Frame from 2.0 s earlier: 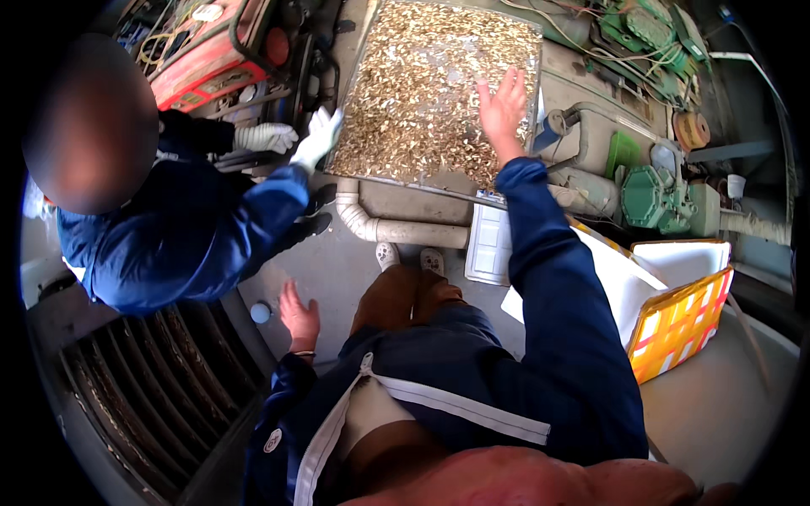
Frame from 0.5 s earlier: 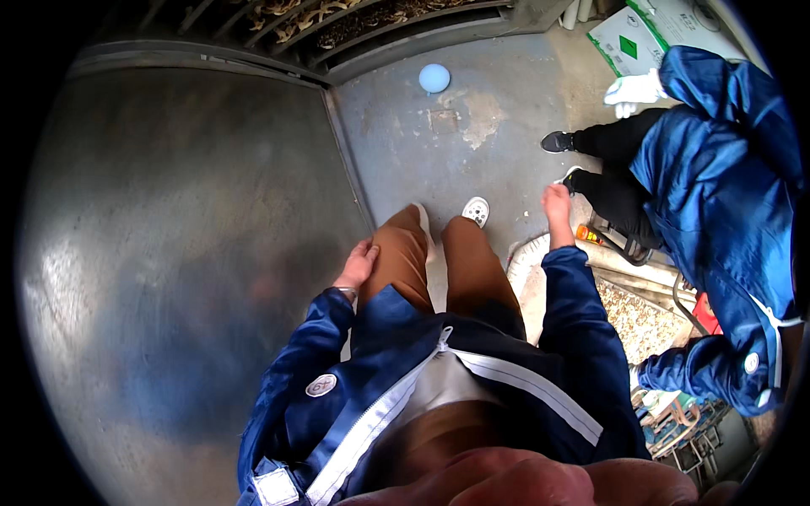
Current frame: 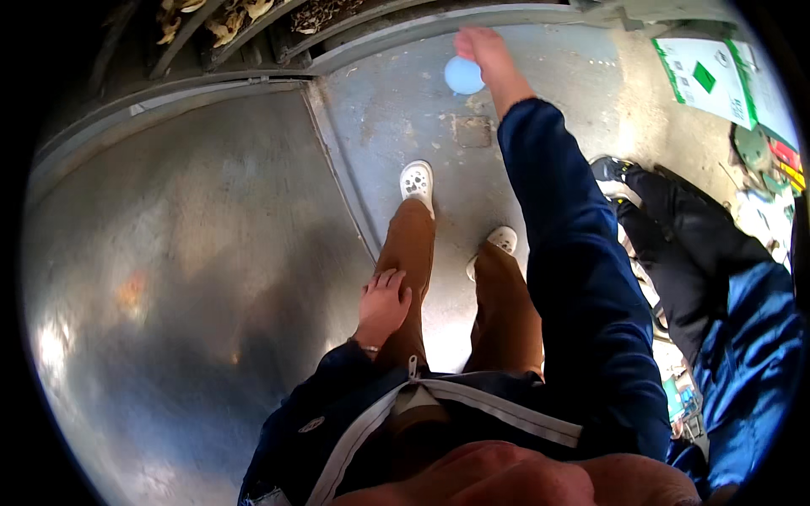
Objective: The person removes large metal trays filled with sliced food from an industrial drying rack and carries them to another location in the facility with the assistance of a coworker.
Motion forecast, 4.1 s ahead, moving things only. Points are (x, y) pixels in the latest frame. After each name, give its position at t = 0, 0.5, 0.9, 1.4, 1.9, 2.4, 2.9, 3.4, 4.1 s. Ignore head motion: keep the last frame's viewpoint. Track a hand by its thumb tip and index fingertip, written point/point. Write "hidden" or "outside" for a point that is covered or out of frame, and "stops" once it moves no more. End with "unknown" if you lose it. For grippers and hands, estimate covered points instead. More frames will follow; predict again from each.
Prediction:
metal mesh tray of small dried slices: (332, 13) (332, 13) outside (436, 26) (443, 37) (440, 46) (436, 36) (429, 22) (424, 26)
left hand: (407, 290)/(400, 273) (379, 269)/(377, 256) (383, 272)/(380, 257) (399, 285)/(397, 271) (401, 248)/(396, 231) (263, 79)/(255, 85) (259, 37)/(269, 47) (267, 16)/(277, 23) (267, 8)/(278, 14)
right hand: (468, 30)/(463, 30) (446, 3)/outside outside/(452, 0) (469, 61)/(474, 63) (477, 122)/(481, 122) (483, 145)/(488, 141) (483, 168)/(488, 160) (493, 159)/(488, 152) (504, 182)/(505, 182)

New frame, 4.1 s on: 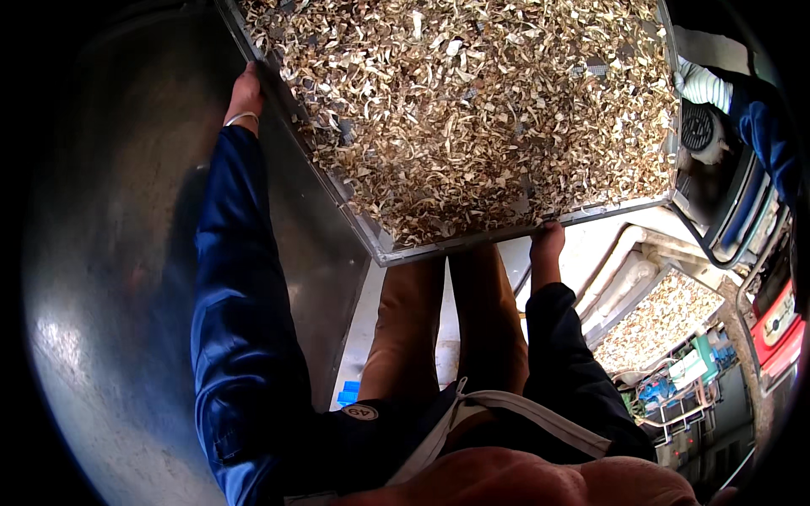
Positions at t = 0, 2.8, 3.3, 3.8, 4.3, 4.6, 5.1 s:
metal mesh tray of small dried slices: (462, 89) (567, 72) (640, 105) (638, 69) (614, 53) (597, 51) (581, 47)
left hand: (252, 66)/(268, 68) outside outside outside outside outside outside
right hand: (547, 226)/(549, 225) (503, 235)/(499, 225) (551, 262)/(550, 246) (565, 261)/(556, 242) (569, 259)/(553, 241) (560, 259)/(540, 248) unknown

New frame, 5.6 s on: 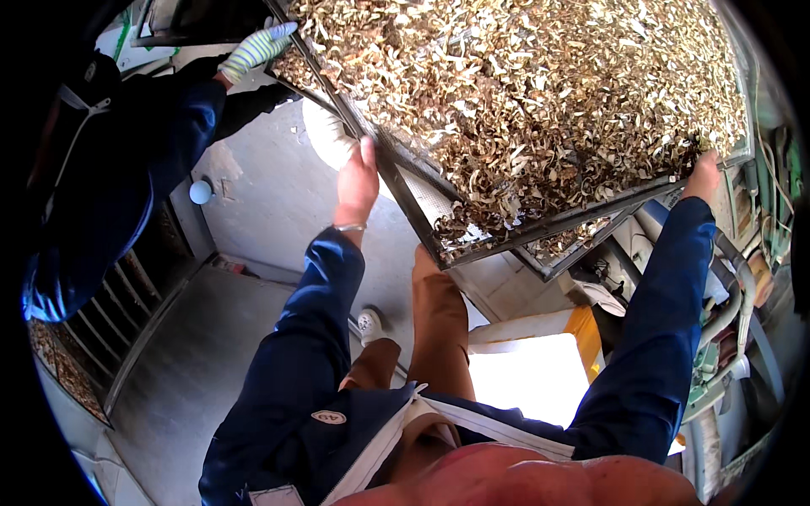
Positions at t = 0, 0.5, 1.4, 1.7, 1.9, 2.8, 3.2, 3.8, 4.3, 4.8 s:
metal mesh tray of small dried slices: (532, 82) outside stops
metal mesh tray of small dried slices: hidden hidden hidden hidden hidden (164, 230) (183, 233) (181, 228) (172, 233) (171, 237)
left hand: (369, 146)/(368, 157) (357, 296)/(351, 275) (265, 370)/(271, 369) (232, 354)/(238, 351) (225, 353)/(231, 349) (217, 322)/(218, 320) (205, 316)/(205, 313) (190, 284)/(192, 285) (188, 270)/(192, 266) (183, 270)/(190, 268)
right hand: (711, 144)/(714, 166) (408, 377)/(415, 354) (316, 371)/(321, 356) (223, 295)/(228, 288) (192, 261)/(195, 255) (176, 237)/(184, 232) (185, 221)/(190, 219) (195, 223)/(198, 218) (190, 222)/(192, 222) (186, 216)/(190, 214)

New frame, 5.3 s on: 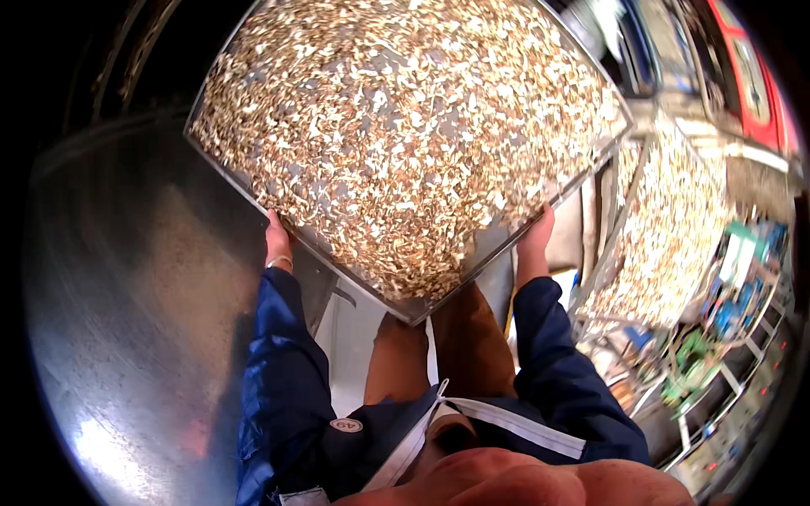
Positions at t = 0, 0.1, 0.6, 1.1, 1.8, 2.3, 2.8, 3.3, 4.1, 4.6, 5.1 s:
metal mesh tray of small dried slices: (405, 126) (410, 122) (423, 98) (420, 86) (411, 65) (412, 68) (418, 67) (384, 39) (336, 28) (319, 65) (332, 55)
left hand: (274, 205)/(290, 212) (273, 201)/(288, 208) (274, 181)/(294, 184) (256, 159)/(264, 169) (241, 11)/(241, 17) (242, 13)/(249, 9) (252, 10)/(261, 7) (259, 9)/(264, 9) (262, 15)/(265, 21) (265, 11)/(270, 13) (268, 4)/(273, 7)
right hand: (548, 207)/(539, 201) (549, 209)/(541, 202) (537, 211)/(532, 204) (532, 213)/(521, 212) (538, 216)/(532, 217) (542, 214)/(545, 220) (544, 173)/(557, 188) (510, 164)/(528, 182) (342, 173)/(359, 196) (332, 198)/(341, 191) (341, 184)/(342, 185)

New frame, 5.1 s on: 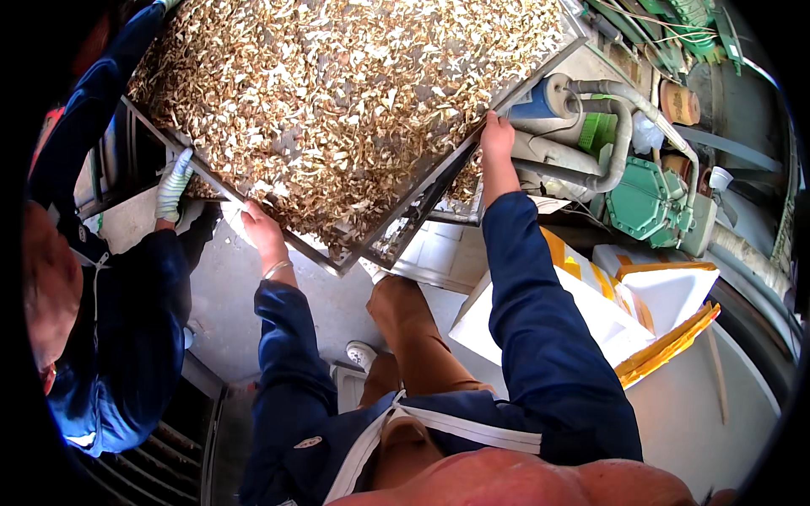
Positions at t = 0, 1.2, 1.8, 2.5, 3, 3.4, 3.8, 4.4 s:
metal mesh tray of small dried slices: (342, 95) (98, 262) stops
left hand: (250, 199)/(257, 201) (292, 440)/(305, 425) outside outside outside outside outside outside
right hand: (495, 111)/(494, 118) (346, 393)/(332, 371) outside/(153, 497) unknown

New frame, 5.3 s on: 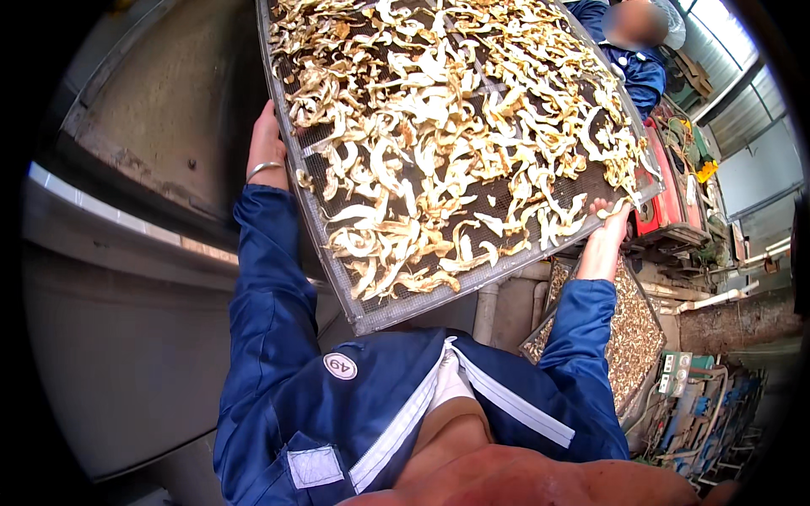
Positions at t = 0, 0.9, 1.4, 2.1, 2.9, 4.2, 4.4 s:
metal mesh tray of large pale slices: (449, 120) (448, 101) (450, 100) (453, 129) (447, 131) (468, 132) (476, 147)
left hand: (274, 100)/(291, 98) (279, 134)/(299, 134) (285, 136)/(304, 139) (266, 161)/(289, 169) (260, 157)/(280, 168) (417, 378)/(416, 372) (443, 300)/(449, 297)
right hand: (631, 205)/(611, 203) (616, 229)/(596, 225) (614, 231)/(593, 224) (625, 256)/(605, 249) (626, 256)/(605, 249) (602, 233)/(575, 223) (606, 227)/(580, 216)

